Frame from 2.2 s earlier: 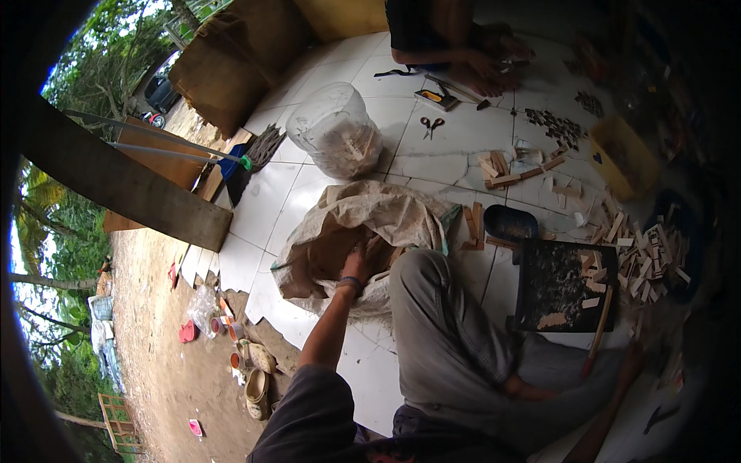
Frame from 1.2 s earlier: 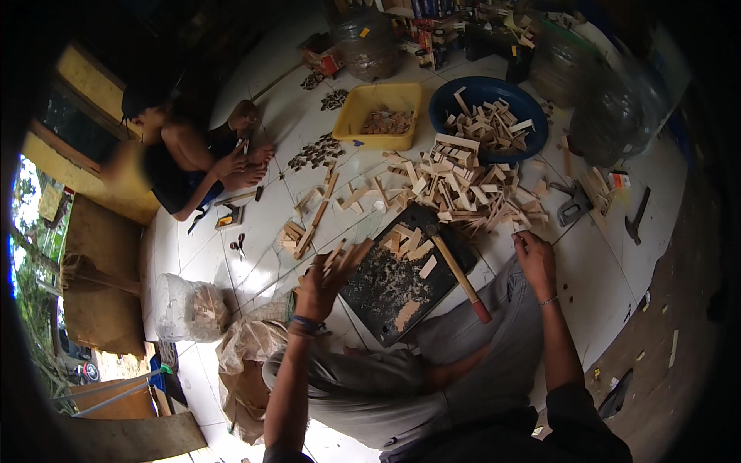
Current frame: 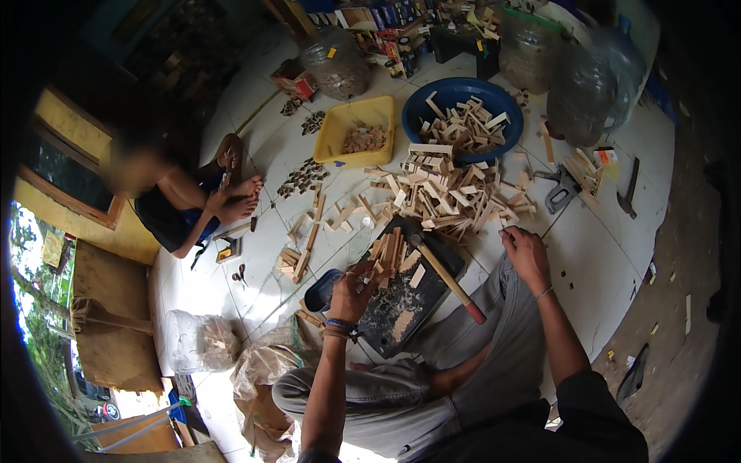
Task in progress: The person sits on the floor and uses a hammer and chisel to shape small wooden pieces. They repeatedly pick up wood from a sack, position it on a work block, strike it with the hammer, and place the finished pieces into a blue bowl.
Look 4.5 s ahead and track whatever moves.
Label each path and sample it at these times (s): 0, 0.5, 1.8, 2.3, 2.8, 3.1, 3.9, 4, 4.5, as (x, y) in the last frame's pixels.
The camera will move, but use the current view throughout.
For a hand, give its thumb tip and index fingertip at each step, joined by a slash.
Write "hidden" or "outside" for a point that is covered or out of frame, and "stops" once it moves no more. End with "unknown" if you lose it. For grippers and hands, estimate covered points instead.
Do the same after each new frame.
left hand: (379, 282)/(371, 262) (380, 298)/(373, 280) (386, 298)/(383, 285) (383, 296)/(382, 280) (388, 303)/(386, 285) stops
right hand: (504, 234)/(508, 233) (489, 244)/(489, 237) (410, 295)/(415, 283) (394, 291)/(396, 274) (399, 288)/(400, 276) (400, 286)/(397, 277) (395, 292)/(395, 272) (394, 296)/(394, 274) (392, 297)/(391, 279)

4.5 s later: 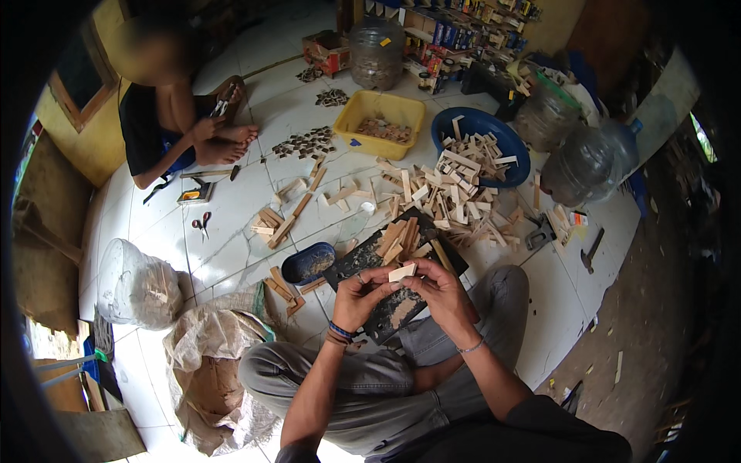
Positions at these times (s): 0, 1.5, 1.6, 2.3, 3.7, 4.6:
small pale wooden block: (402, 273) (402, 275) (401, 275) (402, 277) (397, 273) (410, 299)
left hand: (393, 287)/(392, 268) (387, 290)/(388, 275) (388, 290)/(389, 275) (388, 291)/(388, 274) (402, 229)/(392, 223) (389, 324)/(377, 305)
right hand: (406, 280)/(406, 263) (408, 284)/(404, 265) (407, 284)/(404, 266) (407, 286)/(407, 265) (401, 309)/(396, 295) (414, 304)/(403, 295)

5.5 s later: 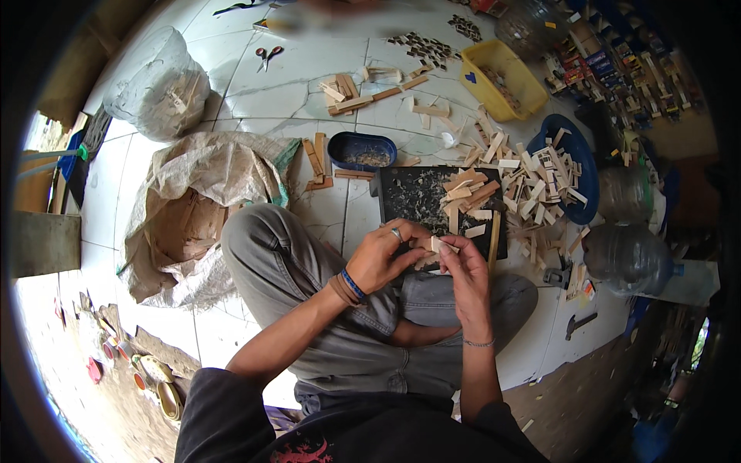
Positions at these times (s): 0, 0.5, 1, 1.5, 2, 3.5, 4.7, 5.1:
thin brown wooden slat: (426, 258) (428, 258) (428, 260) (418, 247) stops
left hand: (424, 254)/(425, 238) (425, 254)/(428, 236) (427, 258)/(431, 232) (359, 152)/(360, 150) (342, 154)/(341, 155) (411, 185)/(415, 180) (418, 235)/(419, 224) (416, 235)/(420, 227)
right hand: (442, 247)/(439, 238) (442, 247)/(437, 238) (440, 246)/(435, 240) (432, 252)/(430, 245) (430, 256)/(430, 245) (432, 246)/(430, 238) (432, 241)/(426, 236) (430, 240)/(424, 235)

